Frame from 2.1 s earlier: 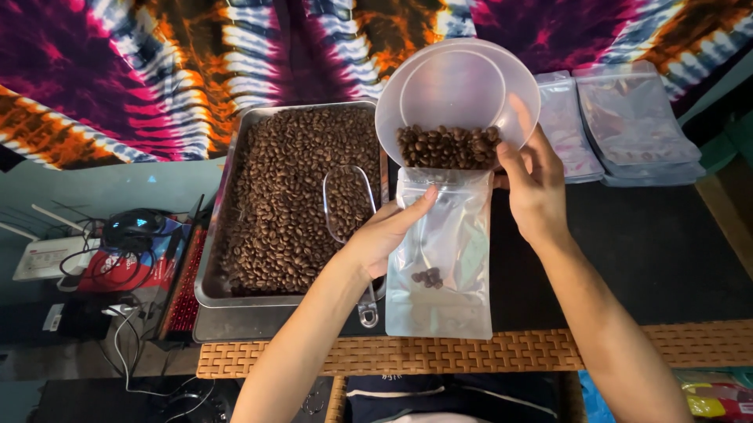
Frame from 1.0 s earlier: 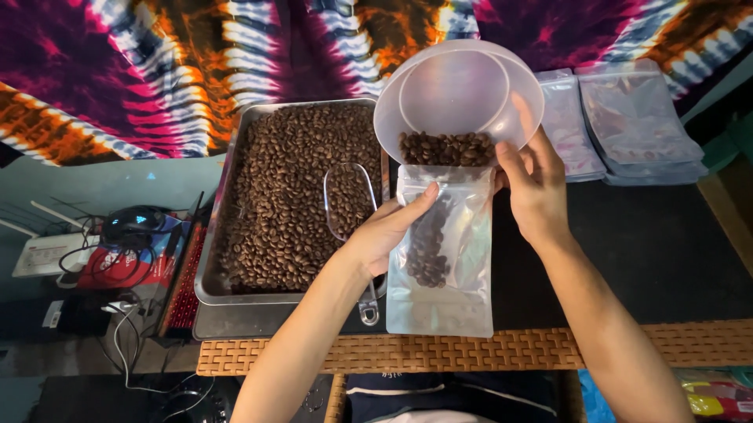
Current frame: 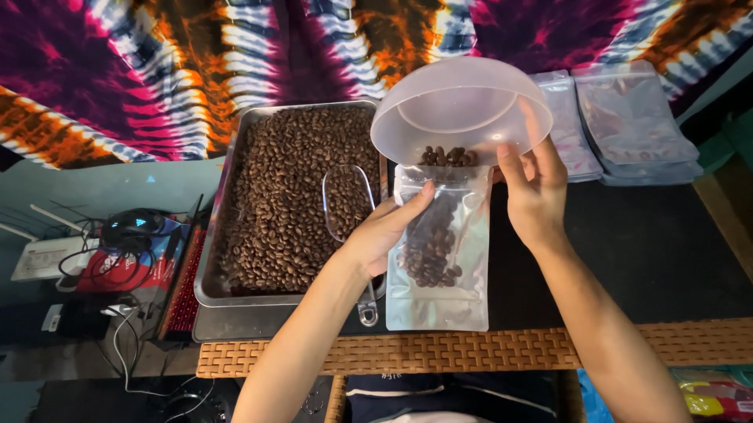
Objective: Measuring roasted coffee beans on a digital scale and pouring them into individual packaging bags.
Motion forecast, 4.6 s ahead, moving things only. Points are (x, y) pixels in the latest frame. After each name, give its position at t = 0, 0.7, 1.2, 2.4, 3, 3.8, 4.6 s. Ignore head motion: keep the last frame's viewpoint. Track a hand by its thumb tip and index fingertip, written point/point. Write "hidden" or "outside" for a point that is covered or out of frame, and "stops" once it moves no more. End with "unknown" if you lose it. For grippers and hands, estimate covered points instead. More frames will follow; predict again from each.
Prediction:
translucent plastic bowl: (461, 110) (470, 126) (507, 99) (455, 146) (440, 139) stops
clear zip pouch: (439, 248) (439, 245) (443, 251) (393, 207) (415, 217) (437, 212) (435, 214)
left hand: (424, 188)/(428, 198) (425, 184)/(432, 193) (433, 199)/(437, 207) (363, 148)/(364, 155) (399, 165)/(409, 171) (417, 171)/(410, 171) (436, 176)/(425, 176)
right hand: (503, 147)/(527, 105) (500, 146)/(522, 121) (522, 138)/(541, 105) (468, 165)/(487, 149) (448, 171)/(454, 158) (456, 162)/(470, 170) (433, 176)/(444, 179)

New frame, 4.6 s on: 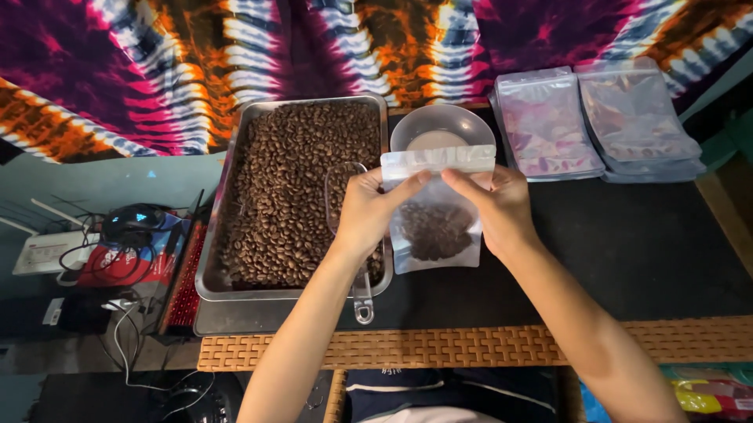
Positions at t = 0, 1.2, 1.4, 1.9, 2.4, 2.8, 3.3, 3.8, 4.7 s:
clear zip pouch: (437, 209) (475, 180) (474, 181) (492, 204) (628, 217) (662, 259) (668, 246) (673, 221) (668, 217)
left hand: (438, 171)/(428, 171) (468, 220)/(457, 188) (465, 217)/(453, 182) (470, 226)/(470, 206) (426, 186)/(437, 178) (402, 171)/(411, 164) (429, 195)/(431, 197) (444, 213)/(443, 210) (572, 262)/(576, 244)
right hand: (435, 171)/(446, 174) (491, 192)/(492, 191) (472, 200)/(477, 192) (510, 200)/(515, 196) (649, 234)/(700, 201) (654, 280)/(723, 257) (612, 261)/(628, 225) (624, 234)/(637, 202) (532, 180)/(533, 152)

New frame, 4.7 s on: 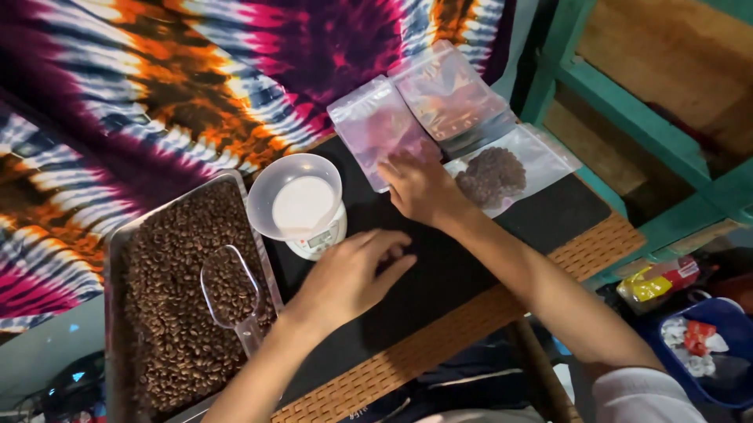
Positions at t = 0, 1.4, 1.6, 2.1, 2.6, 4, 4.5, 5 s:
clear zip pouch: (381, 132) (287, 265) (284, 271) (287, 281) (299, 291) (354, 277) (363, 278) (361, 275)
left hand: (408, 264)/(408, 245) (269, 223)/(282, 221) (270, 238)/(287, 229) (277, 244)/(289, 248) (280, 253)/(287, 249) (156, 258)/(184, 223) (138, 259)/(163, 243) (157, 272)/(160, 254)
right hand: (389, 186)/(375, 164) (276, 211)/(262, 190) (277, 216)/(270, 203) (285, 234)/(281, 226) (293, 236)/(289, 235) (400, 232)/(374, 227) (409, 262)/(390, 248) (373, 251)/(374, 248)

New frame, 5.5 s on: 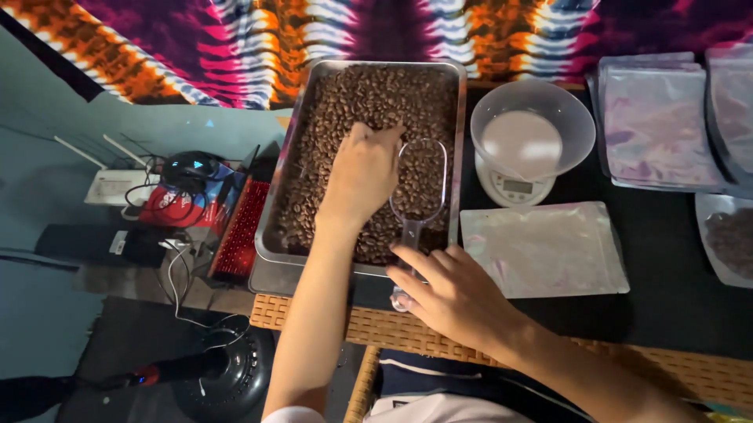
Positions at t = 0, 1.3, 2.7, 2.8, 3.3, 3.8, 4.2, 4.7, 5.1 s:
clear plastic scoop: (416, 202) (545, 116) (627, 130) (623, 130) (646, 125) (659, 124) (653, 121) (660, 121) (663, 120)
left hand: (392, 146)/(401, 122) (467, 122)/(455, 94) (544, 191)/(549, 115) (544, 193)/(550, 116) (517, 166)/(515, 146) (507, 171)/(504, 168) (505, 160)/(496, 155) (483, 158)/(480, 146) (492, 161)/(483, 145)
right hand: (406, 292)/(394, 271) (689, 129)/(685, 120) (622, 156)/(654, 113) (621, 156)/(649, 116) (626, 146)/(667, 104) (626, 143)/(668, 115) (623, 145)/(683, 98) (631, 143)/(692, 95) (633, 143)/(698, 97)

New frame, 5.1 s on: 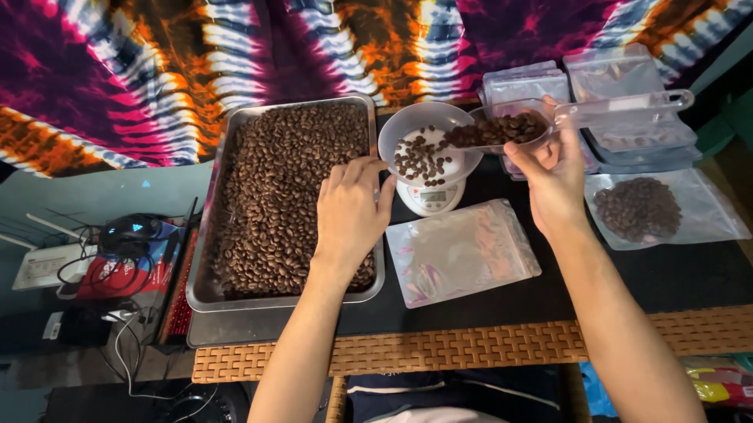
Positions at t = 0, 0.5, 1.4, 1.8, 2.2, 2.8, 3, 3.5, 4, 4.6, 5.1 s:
clear plastic scoop: (528, 122) (543, 119) (539, 125) (537, 125) (534, 125) (526, 125) (525, 125) (524, 125) (525, 128) (544, 126) (531, 125)
right hand: (505, 145)/(545, 100) (510, 140)/(557, 96) (510, 142)/(558, 102) (512, 140)/(556, 102) (509, 139)/(551, 103) (498, 151)/(540, 103) (495, 151)/(538, 103) (494, 153)/(537, 103) (503, 145)/(538, 108) (530, 131)/(560, 110) (504, 143)/(551, 101)

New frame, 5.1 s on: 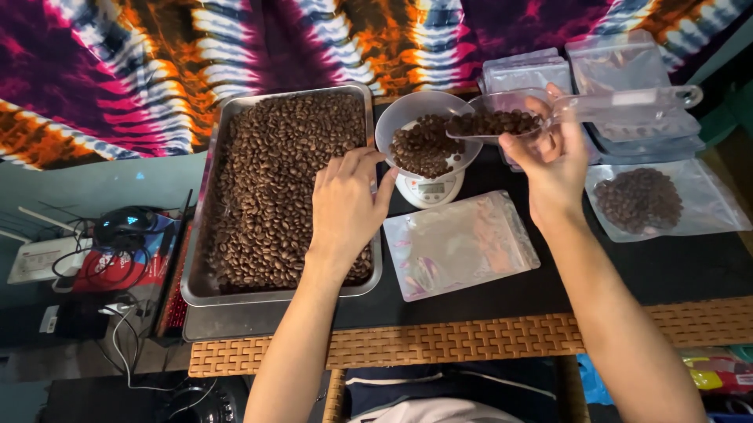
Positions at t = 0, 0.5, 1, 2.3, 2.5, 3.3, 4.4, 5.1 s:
clear plastic scoop: (532, 114) (511, 119) (529, 116) (548, 108) (547, 109) (551, 112) (440, 151) (341, 190)
left hand: (396, 172)/(381, 159) (394, 172)/(381, 158) (395, 172)/(381, 158) (395, 173)/(382, 159) (395, 173)/(382, 159) (395, 172)/(380, 159) (378, 147)/(358, 117) (308, 147)/(310, 142)
right hand: (504, 132)/(553, 89) (482, 143)/(531, 97) (507, 128)/(545, 102) (525, 129)/(579, 83) (528, 128)/(579, 89) (542, 131)/(565, 93) (448, 189)/(457, 137) (383, 297)/(360, 240)

